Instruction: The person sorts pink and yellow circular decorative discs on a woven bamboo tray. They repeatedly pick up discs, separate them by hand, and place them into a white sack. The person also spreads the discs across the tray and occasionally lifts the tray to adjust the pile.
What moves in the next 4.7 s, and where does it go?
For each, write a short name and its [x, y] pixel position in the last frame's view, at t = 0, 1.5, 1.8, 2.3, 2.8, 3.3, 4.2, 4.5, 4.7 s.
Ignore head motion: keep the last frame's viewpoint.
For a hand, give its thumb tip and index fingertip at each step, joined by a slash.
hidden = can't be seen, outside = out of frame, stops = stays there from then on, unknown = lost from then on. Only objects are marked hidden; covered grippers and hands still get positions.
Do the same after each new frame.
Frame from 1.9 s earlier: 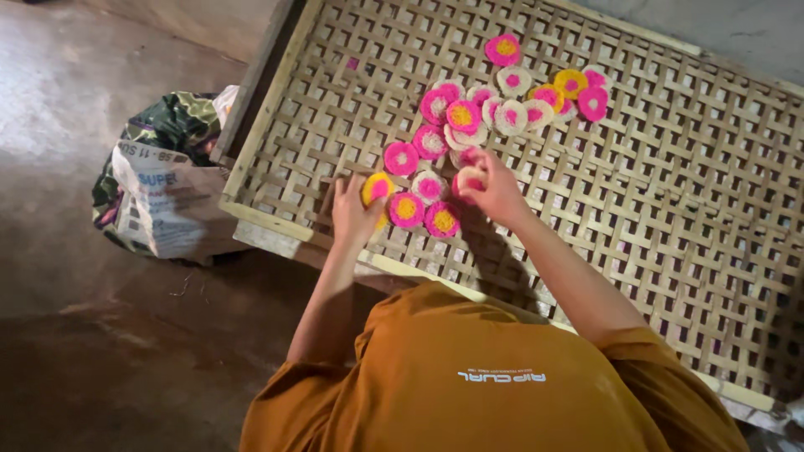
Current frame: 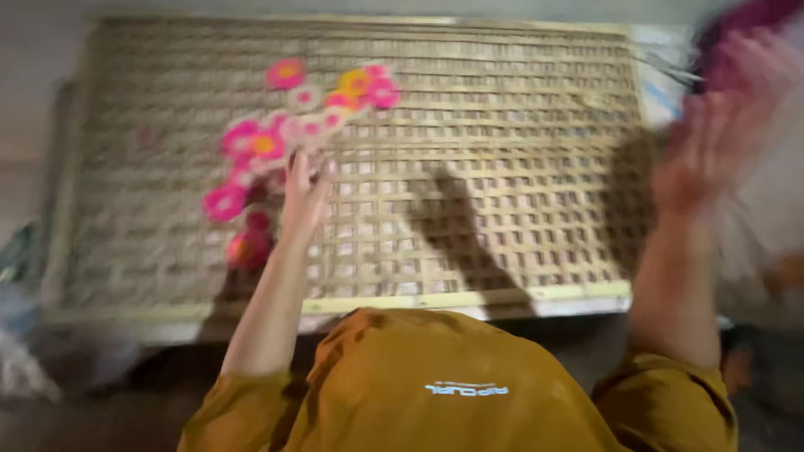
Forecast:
yellow disc with pink center: [356, 83] [378, 165] [394, 161] hidden hidden hidden hidden hidden hidden
yellow disc with pink center: [340, 100] [378, 183] [378, 175] hidden hidden hidden hidden hidden hidden
pink disc: [383, 94] [365, 172] [374, 156] hidden hidden hidden hidden hidden hidden
white disc with pink center: [376, 73] [376, 73] [376, 73] [376, 73] [376, 73] [341, 92] [439, 114] outside outside
white disc with pink center: [341, 118] [341, 118] [341, 118] [341, 118] [341, 118] [343, 123] [441, 117] outside hidden
white disc with pink center: [333, 119] [336, 139] [342, 130] hidden hidden hidden hidden hidden hidden
white disc with pink center: hidden hidden hidden [304, 143] [266, 143] [278, 147] [401, 79] outside hidden
left hand: [331, 165]/[319, 149] [339, 148]/[330, 125] [348, 133]/[343, 115] [454, 135]/[461, 114] [276, 153]/[256, 134] [303, 162]/[279, 120] [419, 95]/[416, 86] [713, 152]/[733, 120] outside
right hand: [699, 79]/[738, 50] [377, 174]/[380, 161] [388, 163]/[384, 149] unknown

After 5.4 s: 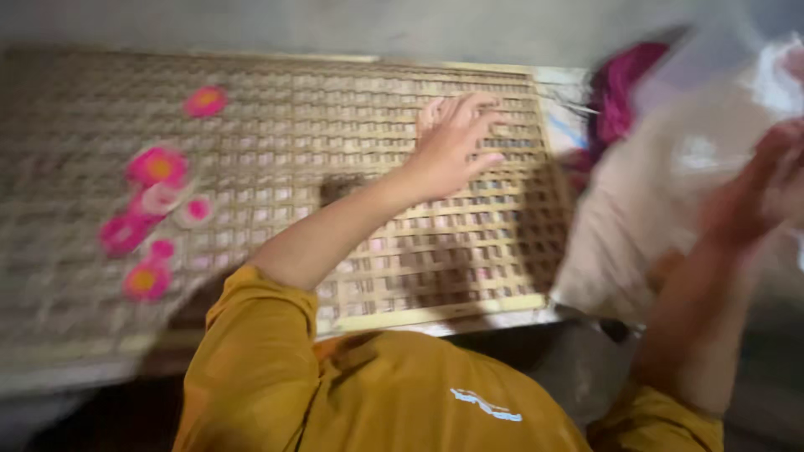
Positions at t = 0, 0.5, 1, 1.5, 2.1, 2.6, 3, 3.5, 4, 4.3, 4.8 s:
pink disc with yellow center: [206, 100] [206, 100] [206, 100] [206, 100] [206, 100] [206, 100] [206, 100] [206, 100] [236, 110] hidden hidden
pink disc with yellow center: [146, 281] [146, 281] [146, 281] [146, 281] [146, 281] [146, 281] [166, 267] [128, 226] [162, 231] [209, 192] hidden
pink disc with white center: [122, 234] [122, 234] [122, 234] [122, 234] [122, 234] [122, 234] [122, 234] [136, 228] [164, 224] [218, 193] hidden
white disc with pink center: [161, 250] [161, 250] [161, 250] [161, 250] [161, 250] [161, 250] [161, 250] [161, 250] [161, 250] [174, 247] [195, 243]
white disc with pink center: [196, 210] [207, 213] [215, 199] [222, 187] [222, 187] [222, 187] [226, 189] [198, 171] [245, 126] [245, 187] hidden
white disc with pink center: hidden hidden hidden [174, 153] [174, 153] [174, 153] [174, 153] [178, 159] [230, 118] [217, 183] hidden
white disc with pink center: [161, 198] [161, 198] [142, 162] [167, 147] hidden hidden hidden hidden hidden hidden hidden
left hand: [493, 162]/[497, 124] [194, 228]/[149, 213] [200, 218]/[162, 197] [172, 197]/[165, 186] [291, 205]/[286, 165] [234, 229]/[200, 199] [199, 268]/[166, 247] [170, 237]/[143, 212] [146, 223]/[152, 209] [190, 183]/[207, 169] [244, 240]/[225, 210]
right hand: [716, 114]/[742, 78] [231, 217]/[233, 196] [180, 178]/[183, 159] [205, 160]/[212, 152] outside [634, 101]/[655, 67] [230, 198]/[225, 169] [199, 177]/[198, 155] [238, 131]/[257, 105] [248, 183]/[242, 182] outside

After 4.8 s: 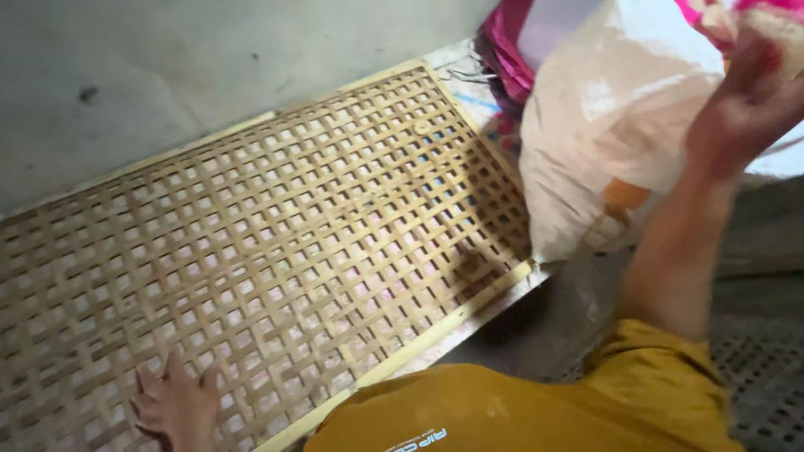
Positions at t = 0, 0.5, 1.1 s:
white disc with pink center: [161, 404] [180, 391] [360, 314]
left hand: [212, 371]/[175, 352] [167, 388]/[151, 388] [357, 311]/[352, 298]
right hand: [669, 80]/[704, 51] [709, 49]/[704, 28] [383, 309]/[369, 295]

